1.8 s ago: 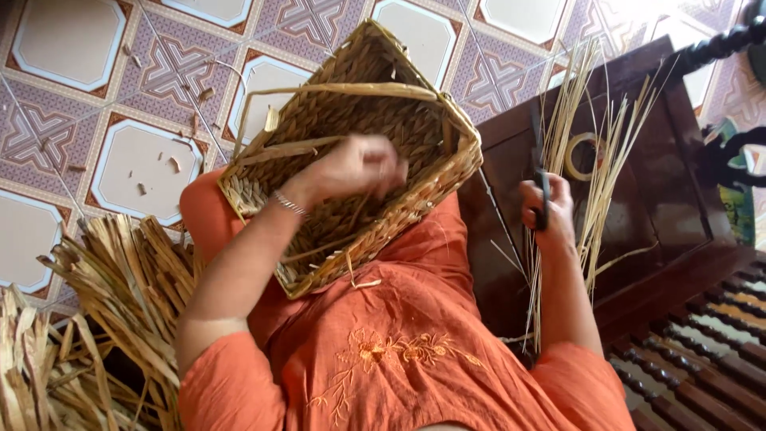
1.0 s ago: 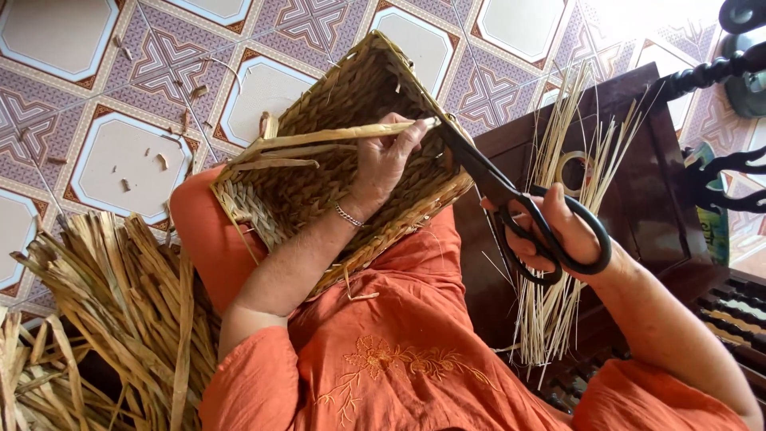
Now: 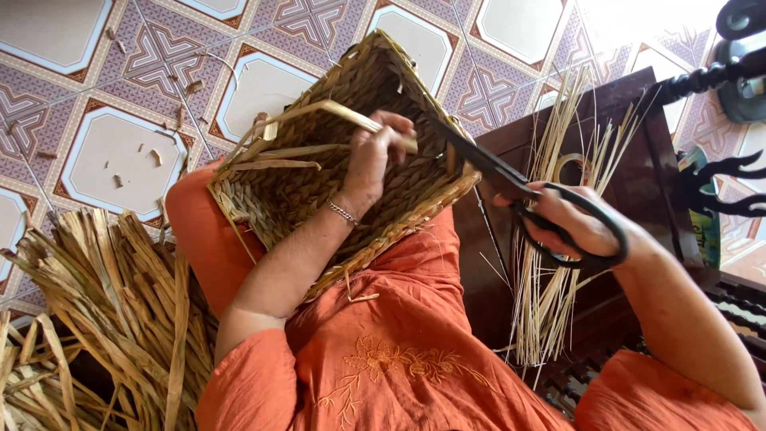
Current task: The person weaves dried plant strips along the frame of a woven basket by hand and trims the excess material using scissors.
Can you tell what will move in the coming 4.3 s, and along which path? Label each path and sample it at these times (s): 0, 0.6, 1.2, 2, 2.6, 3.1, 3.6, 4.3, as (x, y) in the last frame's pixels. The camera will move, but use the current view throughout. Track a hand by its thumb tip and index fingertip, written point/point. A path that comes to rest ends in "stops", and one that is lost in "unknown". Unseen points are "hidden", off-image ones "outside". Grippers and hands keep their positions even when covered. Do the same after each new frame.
black scissors: (524, 192) (539, 200) (501, 187) (527, 180) (516, 189) (478, 163) (483, 164) (473, 173)
long dried plant strip: (335, 109) (364, 90) (371, 93) (339, 80) (348, 78) (350, 76) (363, 73) (352, 61)
short tan plant strip: hidden (425, 169) (437, 172) (410, 159) (418, 160) (424, 159) (418, 162) (407, 157)
left hand: (397, 130)/(406, 127) (439, 143)/(443, 144) (448, 142)/(450, 152) (439, 139)/(428, 142) (438, 139)/(438, 148) (445, 137)/(442, 146) (439, 137)/(440, 146) (428, 127)/(426, 134)
right hand: (551, 188)/(509, 199) (566, 190)/(527, 216) (523, 164)/(502, 206) (564, 177)/(521, 197) (528, 161)/(519, 211) (496, 138)/(495, 189) (495, 151)/(496, 194) (491, 156)/(488, 197)

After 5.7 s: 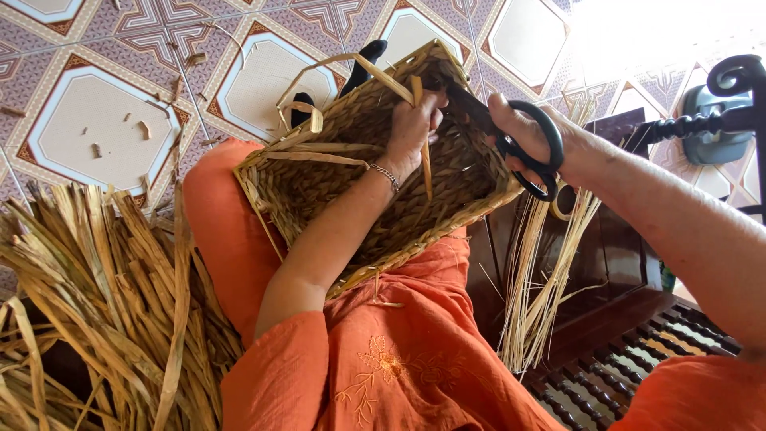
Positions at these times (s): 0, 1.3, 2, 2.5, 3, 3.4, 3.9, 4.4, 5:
black scissors: (497, 129) (504, 223) (654, 308) (654, 308) (654, 308) (654, 308) (501, 223) (545, 212) (598, 209)
woven rectangular basket: (377, 165) (445, 208) stops
long dried plant strip: (357, 57) (431, 92) (492, 134) (534, 120) (551, 136) (570, 156) (516, 128) (526, 96) (537, 129)
left hand: (435, 98)/(444, 106) (457, 161)/(457, 163) (502, 230)/(477, 225) (438, 179)/(419, 186) (437, 175)/(453, 145) (518, 160)/(523, 163) (516, 122)/(511, 130) (518, 101)/(529, 90) (535, 130)/(544, 126)
right hand: (496, 103)/(496, 151) (483, 234)/(508, 219) (534, 206)/(552, 171) unknown

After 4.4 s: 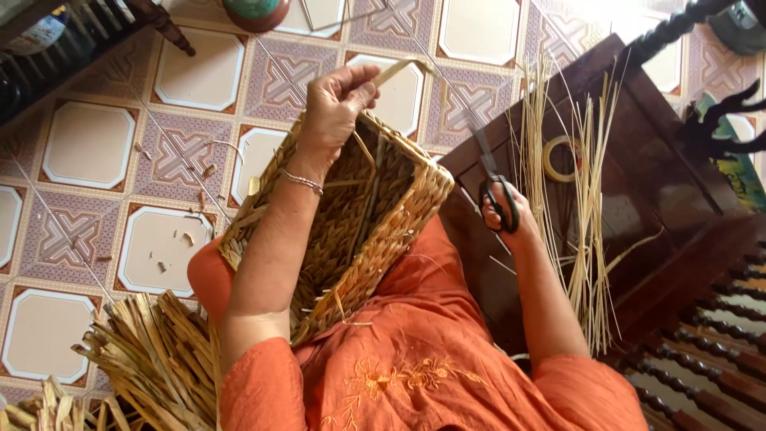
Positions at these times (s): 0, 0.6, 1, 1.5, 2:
black scissors: (490, 168) (479, 148) (494, 148) (470, 181) (479, 236)
long dried plant strip: (381, 79) (413, 100) (367, 73) (354, 132) (371, 203)
left hand: (375, 86)/(381, 72) (411, 103)/(418, 95) (374, 77)/(380, 64) (359, 124)/(360, 124) (387, 198)/(387, 194)
right hand: (500, 188)/(491, 185) (508, 167)/(461, 151) (488, 166)/(492, 155) (473, 210)/(484, 184) (411, 191)/(405, 178)

